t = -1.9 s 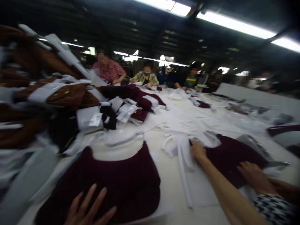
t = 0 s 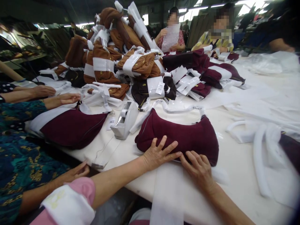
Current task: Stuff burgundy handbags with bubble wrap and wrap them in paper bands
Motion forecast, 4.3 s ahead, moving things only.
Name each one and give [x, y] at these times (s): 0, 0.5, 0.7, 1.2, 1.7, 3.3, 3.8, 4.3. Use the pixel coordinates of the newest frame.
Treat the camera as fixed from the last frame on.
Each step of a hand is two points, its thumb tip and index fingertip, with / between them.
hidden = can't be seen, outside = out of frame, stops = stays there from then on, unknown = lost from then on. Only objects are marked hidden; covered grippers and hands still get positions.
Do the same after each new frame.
burgundy handbag: [178, 139] [180, 139] [179, 137] [179, 136] [178, 139] [185, 126] [174, 133] [178, 135]
white paper band: [168, 194] [168, 194] [168, 194] [168, 194] [166, 198] [175, 121] [178, 137] [178, 145]
right hand: [186, 159]/[180, 156] [186, 170]/[184, 155] [181, 140]/[179, 128] [178, 138]/[176, 128] outside [181, 123]/[178, 118] [174, 123]/[178, 126] [176, 127]/[174, 129]

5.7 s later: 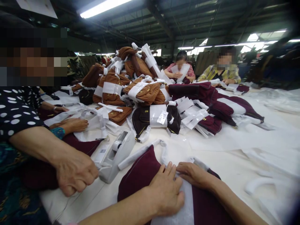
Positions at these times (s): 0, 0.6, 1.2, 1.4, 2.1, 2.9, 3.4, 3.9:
burgundy handbag: [176, 194] [175, 192] [176, 209] [177, 210] [181, 219] [176, 212] [175, 203] [159, 204]
white paper band: [186, 200] [183, 195] [178, 217] [179, 221] [174, 209] [178, 194] [178, 203] [171, 205]
left hand: [185, 195]/[180, 183] [184, 190]/[177, 182] [184, 196]/[178, 190] [181, 192]/[185, 187] [166, 185]/[168, 183] outside/[182, 198] outside/[179, 195] [112, 188]/[109, 186]
right hand: [181, 175]/[176, 180] [181, 140]/[178, 141] [189, 170]/[178, 162] [194, 198]/[181, 186] outside outside [188, 207]/[180, 185] [118, 177]/[123, 172]

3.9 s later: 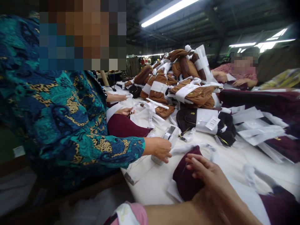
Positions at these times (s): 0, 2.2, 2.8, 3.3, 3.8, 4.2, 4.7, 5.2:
burgundy handbag: [230, 194] hidden [238, 205] [240, 205] [244, 206] [244, 206] [247, 207] [247, 208]
white paper band: [248, 200] hidden [247, 207] [247, 206] [248, 208] stops
piece of clear tape: hidden [152, 154] outside outside outside outside outside outside
right hand: [190, 157]/[187, 156] [153, 156]/[154, 161] outside outside outside outside outside outside

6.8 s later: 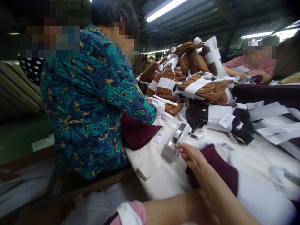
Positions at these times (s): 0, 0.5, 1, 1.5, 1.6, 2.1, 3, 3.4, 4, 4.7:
burgundy handbag: hidden [232, 185] [266, 213] [268, 211] [264, 209] [266, 208] [267, 208] [267, 205] [261, 202] [274, 206]
white paper band: hidden [251, 188] [266, 213] [269, 212] [267, 210] [268, 210] [267, 211] [264, 206] [270, 208] [283, 206]
piece of clear tape: [175, 146] [167, 154] [206, 189] outside [242, 222] [245, 224] outside [235, 221] hidden hidden
right hand: [178, 143]/[179, 144] [168, 150]/[171, 154] [207, 191]/[204, 198] outside outside outside outside outside outside outside/[278, 175]

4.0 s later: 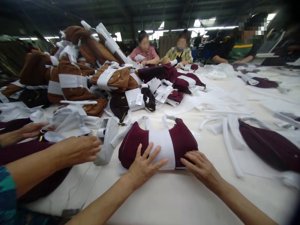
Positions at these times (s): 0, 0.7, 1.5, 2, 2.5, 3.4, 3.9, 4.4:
burgundy handbag: [158, 147] [161, 145] [162, 141] [172, 132] [174, 150] [173, 145] [173, 147] [174, 144]
white paper band: [162, 147] [164, 142] [164, 142] [166, 134] [173, 144] [175, 140] stops
left hand: [158, 168]/[168, 160] [174, 158]/[169, 140] [161, 149]/[157, 135] [132, 129]/[132, 125] [138, 190]/[134, 200] [179, 151]/[169, 133] [180, 147]/[170, 130] [175, 130]/[169, 124]
right hand: [190, 164]/[181, 161] [169, 125]/[160, 125] [181, 120]/[180, 117] [201, 122]/[200, 117] [216, 171]/[207, 170] [185, 129]/[181, 129] [183, 126]/[181, 125] [177, 122]/[180, 131]

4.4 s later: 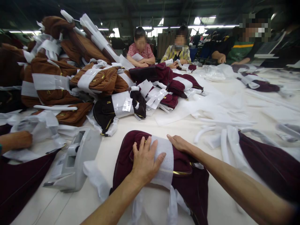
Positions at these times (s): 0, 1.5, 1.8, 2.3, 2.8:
burgundy handbag: [162, 167] [159, 179] [160, 178] [157, 183] [157, 174]
white paper band: [163, 159] [155, 170] [155, 170] [155, 176] [153, 164]
left hand: [162, 152]/[156, 141] [134, 158]/[133, 144] [127, 156]/[131, 146] [141, 183]/[143, 172] [145, 187]/[148, 173]
right hand: [167, 136]/[171, 147] [184, 172]/[182, 154] [179, 170]/[177, 155] [167, 183]/[161, 169] [160, 178]/[153, 168]

